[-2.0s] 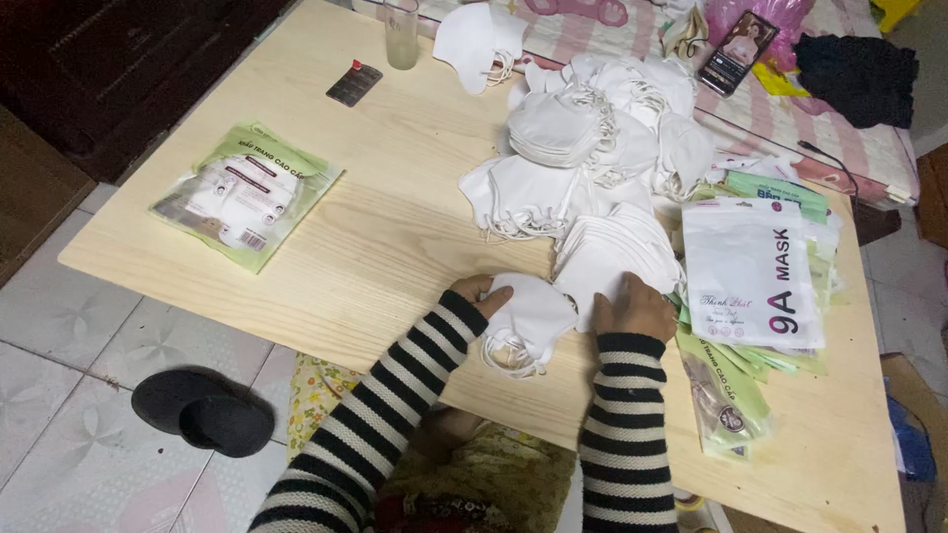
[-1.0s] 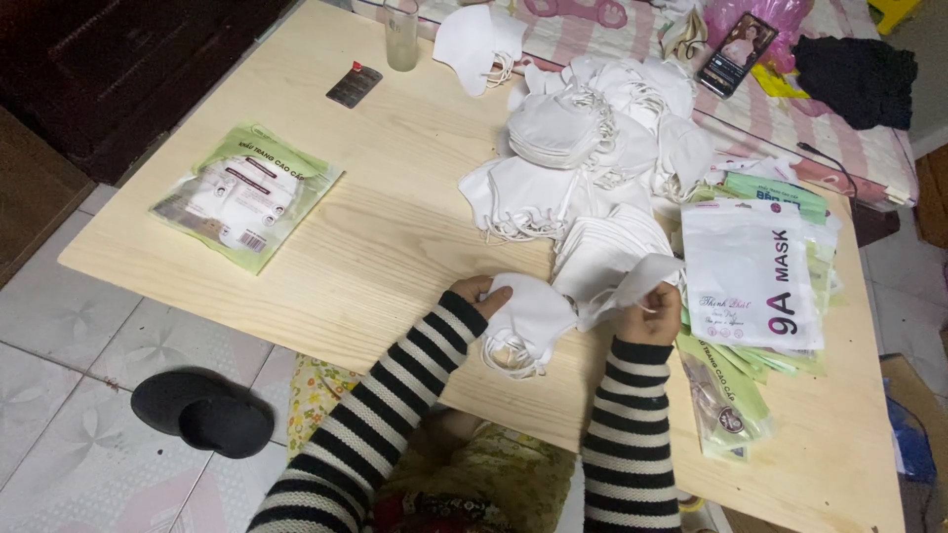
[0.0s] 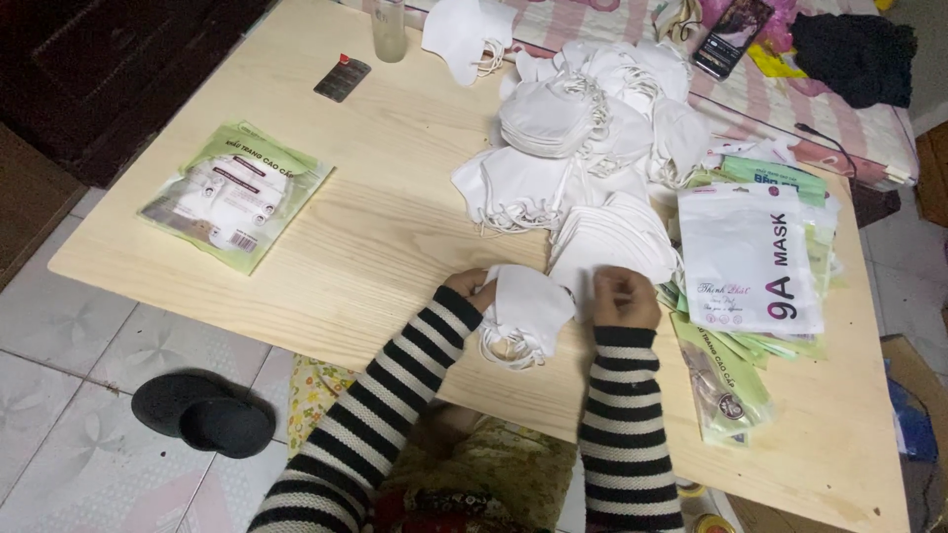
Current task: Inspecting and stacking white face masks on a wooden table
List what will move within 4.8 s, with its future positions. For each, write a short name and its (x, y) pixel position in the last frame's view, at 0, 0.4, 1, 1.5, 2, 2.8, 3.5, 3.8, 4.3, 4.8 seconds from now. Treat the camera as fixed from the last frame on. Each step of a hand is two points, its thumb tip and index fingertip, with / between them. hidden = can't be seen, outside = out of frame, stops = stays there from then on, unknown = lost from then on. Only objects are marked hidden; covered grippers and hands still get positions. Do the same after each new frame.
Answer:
stack of white face masks: (524, 314) (526, 311) (526, 309) (520, 315) (529, 313) (528, 313) (519, 316) (501, 285) (508, 286) (515, 294)
bunch of white face masks: hidden hidden hidden hidden hidden hidden hidden hidden (612, 260) (615, 279)
white face mask: hidden (602, 265) (605, 267) (563, 285) (535, 304) (534, 305) hidden hidden hidden hidden
white face mask: hidden hidden hidden hidden (605, 253) (621, 265) (529, 308) (507, 278) (512, 280) hidden
left hand: (504, 276)/(507, 280) (504, 273)/(509, 277) (505, 276)/(508, 277) (491, 273)/(494, 291) (508, 284)/(509, 283) (509, 281)/(509, 278) (510, 285)/(505, 282) (482, 260)/(477, 261) (488, 263)/(485, 256) (488, 265)/(475, 225)
right hand: (598, 276)/(605, 272) (602, 286)/(641, 258) (622, 278)/(631, 279) (603, 276)/(612, 269) (608, 270)/(613, 267) (655, 273)/(664, 275) (562, 283)/(565, 279) (612, 273)/(640, 258) (626, 267)/(637, 272) (648, 273)/(665, 263)

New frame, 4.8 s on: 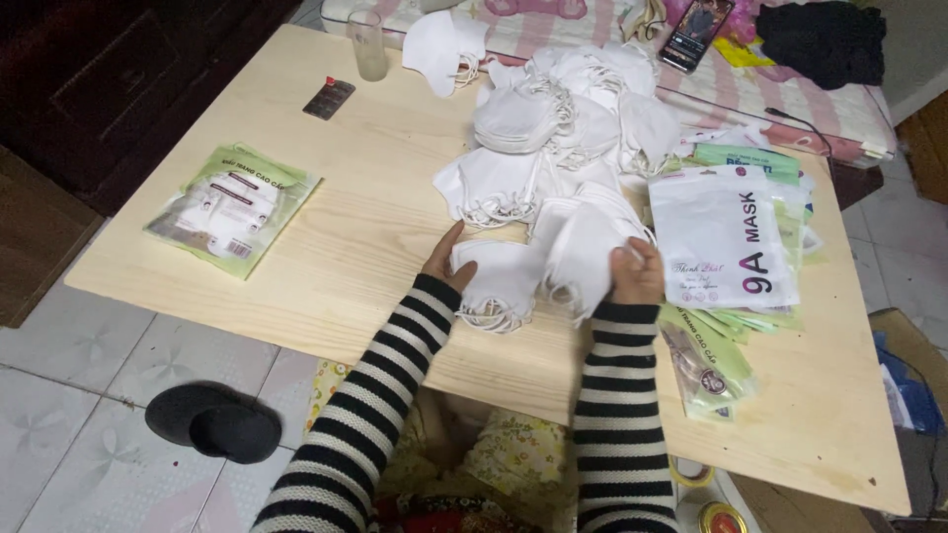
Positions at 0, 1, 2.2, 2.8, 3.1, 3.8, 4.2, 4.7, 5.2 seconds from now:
stack of white face masks: (496, 281) (495, 290) (475, 281) (467, 286) (533, 284) (582, 215) (556, 202) stops
bunch of white face masks: (587, 259) (542, 280) (365, 288) (323, 335) (357, 343) (516, 266) (508, 269) (505, 284) (505, 287)
white face mask: hidden hidden hidden hidden hidden hidden (603, 228) (519, 276) (511, 281)
left hand: (469, 256)/(455, 220) (477, 264)/(480, 257) (340, 268)/(348, 256) (331, 305)/(350, 279) (355, 301)/(365, 289) (490, 231)/(496, 225) (476, 239)/(484, 237) (488, 243)/(497, 238) (499, 253)/(508, 248)
right hand: (617, 251)/(632, 240) (592, 253)/(592, 249) (475, 274)/(497, 240) (466, 287)/(485, 250) (531, 283)/(539, 243) (576, 229)/(585, 190) (630, 219)/(654, 208) (538, 258)/(542, 244) (530, 256)/(532, 251)

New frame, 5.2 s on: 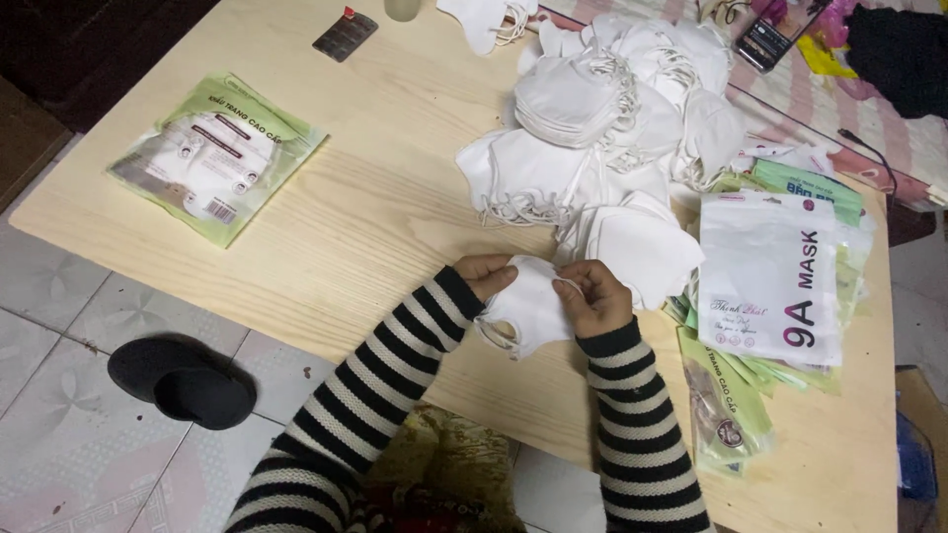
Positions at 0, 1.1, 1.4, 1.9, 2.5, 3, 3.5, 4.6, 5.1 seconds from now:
white face mask: (641, 255) (641, 255) (631, 239) (632, 287) (535, 302) (551, 303) (540, 299) stops
left hand: (521, 269)/(532, 262) (519, 275)/(528, 260) (518, 273)/(527, 260) (505, 258)/(511, 247) (517, 261)/(522, 253) (513, 257)/(521, 250) (520, 270)/(527, 260) stops
right hand: (558, 280)/(562, 274) (614, 243)/(678, 207) (627, 247)/(662, 228) (680, 265)/(700, 256) (564, 273)/(575, 264) (580, 272)/(590, 263) (591, 253)/(596, 251) (631, 252)/(659, 230) (657, 247)/(657, 246)

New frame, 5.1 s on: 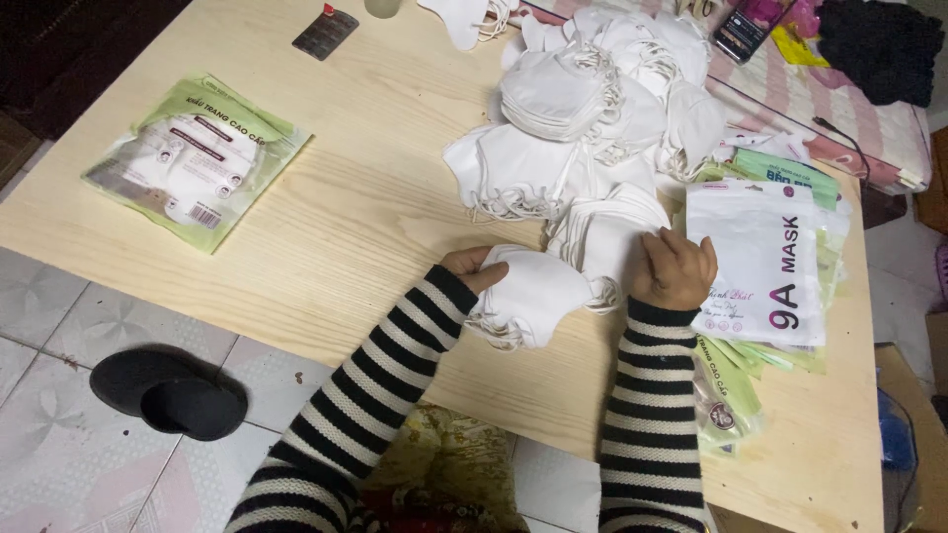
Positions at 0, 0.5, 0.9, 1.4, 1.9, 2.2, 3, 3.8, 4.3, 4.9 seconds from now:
white face mask: (613, 246) (613, 246) (613, 244) (622, 266) (532, 297) (537, 293) (525, 289) hidden hidden hidden
white face mask: hidden hidden hidden hidden (624, 245) (624, 245) (610, 274) (536, 294) (536, 291) hidden
white face mask: hidden hidden hidden hidden hidden hidden hidden (610, 247) (620, 251) (539, 295)
left hand: (512, 264)/(518, 253) (510, 263)/(515, 254) (510, 262)/(515, 253) (509, 258)/(513, 251) (512, 268)/(515, 256) (510, 264)/(514, 254) (506, 257)/(511, 249) (508, 262)/(509, 248) (517, 251)/(497, 238) (508, 256)/(512, 255)
right hand: (645, 236)/(645, 236) (625, 242)/(642, 231) (634, 239)/(645, 227) (664, 244)/(677, 239) (550, 268)/(555, 261) (622, 242)/(651, 223) (641, 250)/(650, 245) (615, 246)/(656, 217) (647, 241)/(655, 247) (554, 279)/(569, 256)

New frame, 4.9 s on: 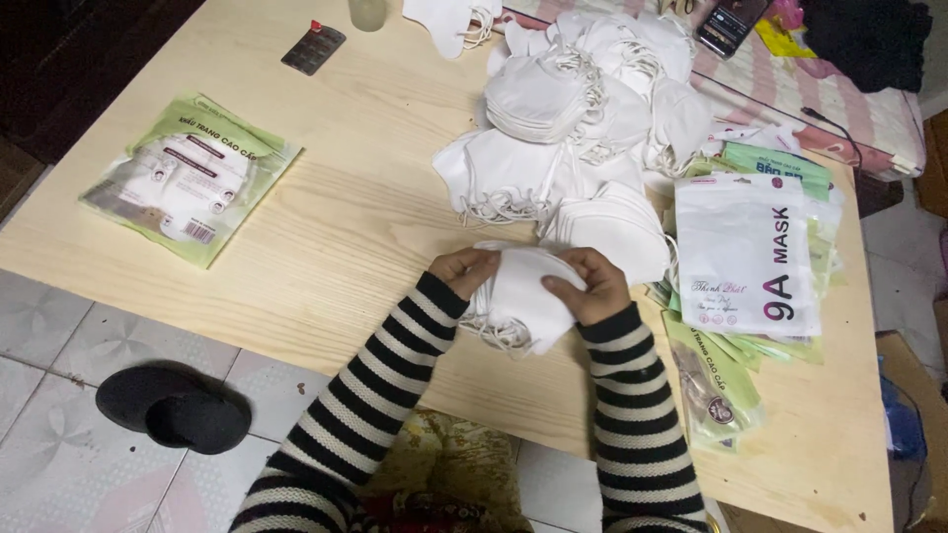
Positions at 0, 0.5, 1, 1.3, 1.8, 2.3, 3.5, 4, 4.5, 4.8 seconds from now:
white face mask: hidden hidden hidden hidden hidden (602, 248) (596, 264) (524, 294) stops
right hand: (544, 277)/(558, 255) (538, 264)/(552, 250) (544, 270)/(550, 265) (568, 258)/(578, 253) (539, 270)/(548, 260) (602, 255)/(639, 220) (613, 250)/(640, 244) (539, 274)/(553, 265) (601, 253)/(639, 215) (621, 240)/(633, 238)

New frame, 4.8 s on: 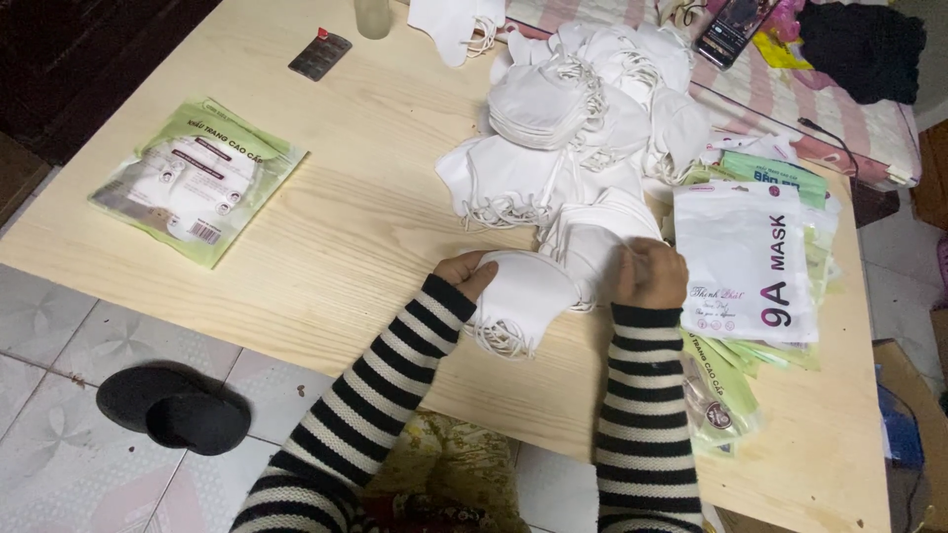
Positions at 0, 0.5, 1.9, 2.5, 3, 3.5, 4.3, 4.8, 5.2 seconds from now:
white face mask: (595, 255) (551, 293) (526, 295) hidden hidden hidden hidden hidden hidden
white face mask: hidden hidden (617, 251) (527, 301) (534, 299) hidden hidden hidden hidden
white face mask: hidden hidden hidden hidden (593, 243) (584, 271) (532, 298) (533, 297) hidden
white face mask: hidden hidden hidden hidden hidden hidden (596, 242) (596, 247) (598, 269)
right hand: (621, 246)/(633, 245) (573, 271)/(586, 262) (668, 248)/(678, 251) (556, 269)/(563, 266) (600, 258)/(635, 220) (592, 277)/(612, 261) (601, 262)/(622, 238) (613, 263)/(623, 252) (640, 250)/(656, 248)

